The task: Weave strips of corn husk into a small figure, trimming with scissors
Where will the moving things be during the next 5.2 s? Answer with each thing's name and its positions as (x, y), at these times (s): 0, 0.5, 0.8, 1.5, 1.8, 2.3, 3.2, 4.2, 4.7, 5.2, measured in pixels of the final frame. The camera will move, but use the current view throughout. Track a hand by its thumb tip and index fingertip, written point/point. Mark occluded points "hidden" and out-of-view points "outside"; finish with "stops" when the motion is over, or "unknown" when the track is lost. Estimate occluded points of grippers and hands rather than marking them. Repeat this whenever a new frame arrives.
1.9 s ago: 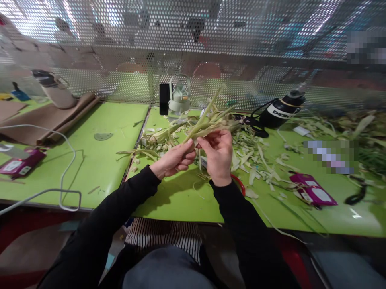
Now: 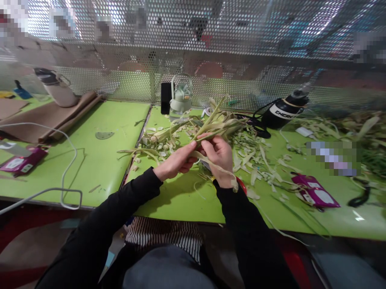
bundle of corn husk strips: (206, 135) (205, 144) (205, 136) (214, 146) (209, 144) (204, 144) (192, 155) (185, 129) (191, 129) (189, 132)
left hand: (198, 140)/(198, 157) (210, 169)/(205, 165) (200, 144)/(200, 162) (201, 156)/(186, 168) (198, 151)/(183, 162) (196, 153)/(197, 166) (191, 159)/(185, 166) (196, 151)/(204, 157) (190, 146)/(189, 156) (186, 149)/(188, 158)
right hand: (201, 139)/(199, 140) (210, 133)/(207, 135) (210, 133)/(205, 133) (218, 139)/(213, 142) (217, 139)/(219, 136) (211, 136)/(210, 133) (195, 156)/(188, 145) unknown

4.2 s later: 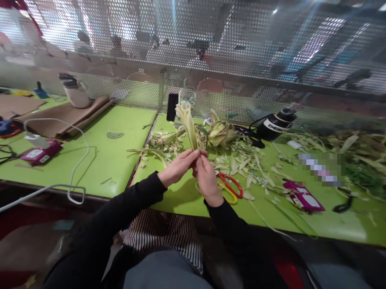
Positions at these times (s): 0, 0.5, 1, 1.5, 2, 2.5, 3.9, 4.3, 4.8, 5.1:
bundle of corn husk strips: (191, 132) (196, 133) (193, 136) (198, 138) (203, 141) (202, 141) (182, 135) (186, 135) (178, 129) (167, 124)
left hand: (200, 152)/(206, 157) (194, 148)/(193, 156) (190, 150)/(192, 158) (191, 152)/(188, 160) (193, 155)/(191, 163) (196, 154)/(194, 166) (185, 146)/(185, 152) (187, 148)/(187, 155) (181, 142)/(181, 148) (171, 137)/(172, 142)

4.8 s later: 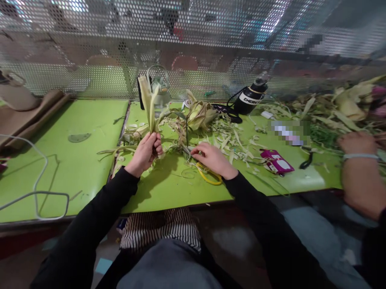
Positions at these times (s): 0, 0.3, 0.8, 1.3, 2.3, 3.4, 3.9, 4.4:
bundle of corn husk strips: (151, 116) (137, 113) (150, 115) (175, 121) (164, 140) (186, 147) (186, 145) (180, 145)
thin string-like husk strand: (188, 173) (190, 171) (189, 163) (186, 164) (181, 187) (184, 194) (184, 193) (183, 180)
left hand: (158, 131)/(159, 138) (146, 127)/(148, 133) (155, 131)/(157, 137) (172, 142)/(173, 152) (158, 166)/(160, 178) (176, 173)/(174, 180) (173, 174)/(169, 185) (165, 173)/(163, 183)
right hand: (193, 154)/(192, 155) (190, 151)/(188, 151) (193, 138)/(197, 144) (179, 145)/(182, 148) (176, 153)/(179, 149) (170, 164)/(174, 173) (171, 160)/(173, 168) (173, 166)/(174, 169)

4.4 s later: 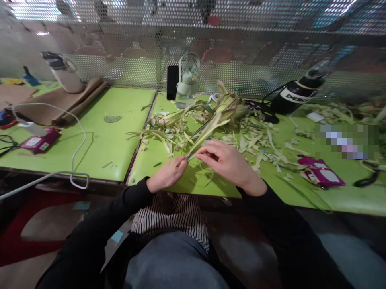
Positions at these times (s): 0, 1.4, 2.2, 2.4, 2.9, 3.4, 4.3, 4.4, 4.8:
bundle of corn husk strips: (205, 135) (187, 108) (208, 177) (182, 112) (164, 111) (171, 118) (180, 122) (180, 122) (184, 123)
thin string-like husk strand: (204, 170) (190, 152) (200, 157) (196, 149) (192, 146) (182, 126) (199, 132) (200, 138) (194, 145)
left hand: (186, 161)/(183, 170) (177, 126)/(177, 135) (187, 173)/(168, 182) (175, 133)/(166, 148) (172, 127)/(164, 139) (173, 143)/(166, 156) (187, 138)/(180, 152) (188, 138)/(181, 152) (191, 141)/(185, 154)
right hand: (196, 154)/(197, 157) (199, 156)/(192, 157) (209, 142)/(207, 144) (203, 144)/(201, 147) (206, 141)/(202, 148) (176, 96)/(175, 97) (207, 134)/(206, 127) (205, 138)/(203, 130) (195, 148)/(195, 146)

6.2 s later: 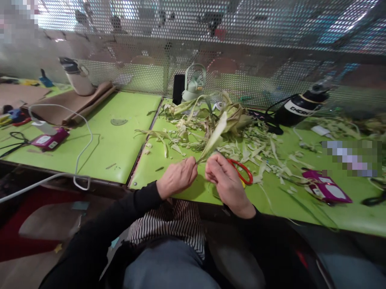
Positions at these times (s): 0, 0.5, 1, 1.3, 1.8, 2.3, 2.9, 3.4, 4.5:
bundle of corn husk strips: (210, 144) (198, 195) (178, 132) (184, 136) (181, 143) (182, 147) (181, 149) (183, 150) (183, 155)
thin string-like husk strand: (203, 163) (197, 173) (184, 158) (186, 148) (184, 157) (186, 162) (189, 159) (187, 160) (190, 163)
left hand: (198, 167)/(192, 170) (179, 190)/(164, 192) (178, 136)/(172, 144) (184, 141)/(188, 149) (185, 149)/(193, 153) (185, 156)/(182, 149) (186, 159)/(187, 162) (186, 156)/(187, 157) (195, 174)/(190, 174)
right hand: (208, 159)/(210, 172) (206, 164)/(210, 167) (189, 162)/(192, 167) (190, 153)/(192, 147) (183, 160)/(184, 157) (187, 161)/(188, 165) (194, 156)/(192, 160) (187, 162)/(188, 165) (191, 159)/(193, 161)

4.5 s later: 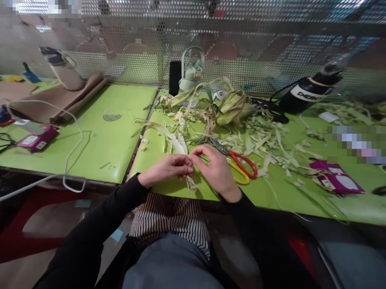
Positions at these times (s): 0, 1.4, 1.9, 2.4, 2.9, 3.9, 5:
bundle of corn husk strips: (182, 151) (183, 152) (184, 154) (183, 155) (183, 158) (185, 157) (193, 161)
thin string-like husk strand: (190, 159) (187, 162) (187, 166) (185, 168) (185, 171) (185, 170) (194, 175)
left hand: (196, 171)/(191, 171) (183, 168)/(184, 171) (181, 171)/(189, 166) (179, 171)/(185, 167) (179, 168)/(180, 168) (181, 162)/(177, 165) (193, 179)/(192, 177)
right hand: (191, 155)/(193, 157) (189, 163)/(187, 159) (187, 168)/(185, 169) (185, 168)/(185, 170) (191, 175)/(194, 179) (190, 174)/(186, 172) (195, 170)/(197, 174)

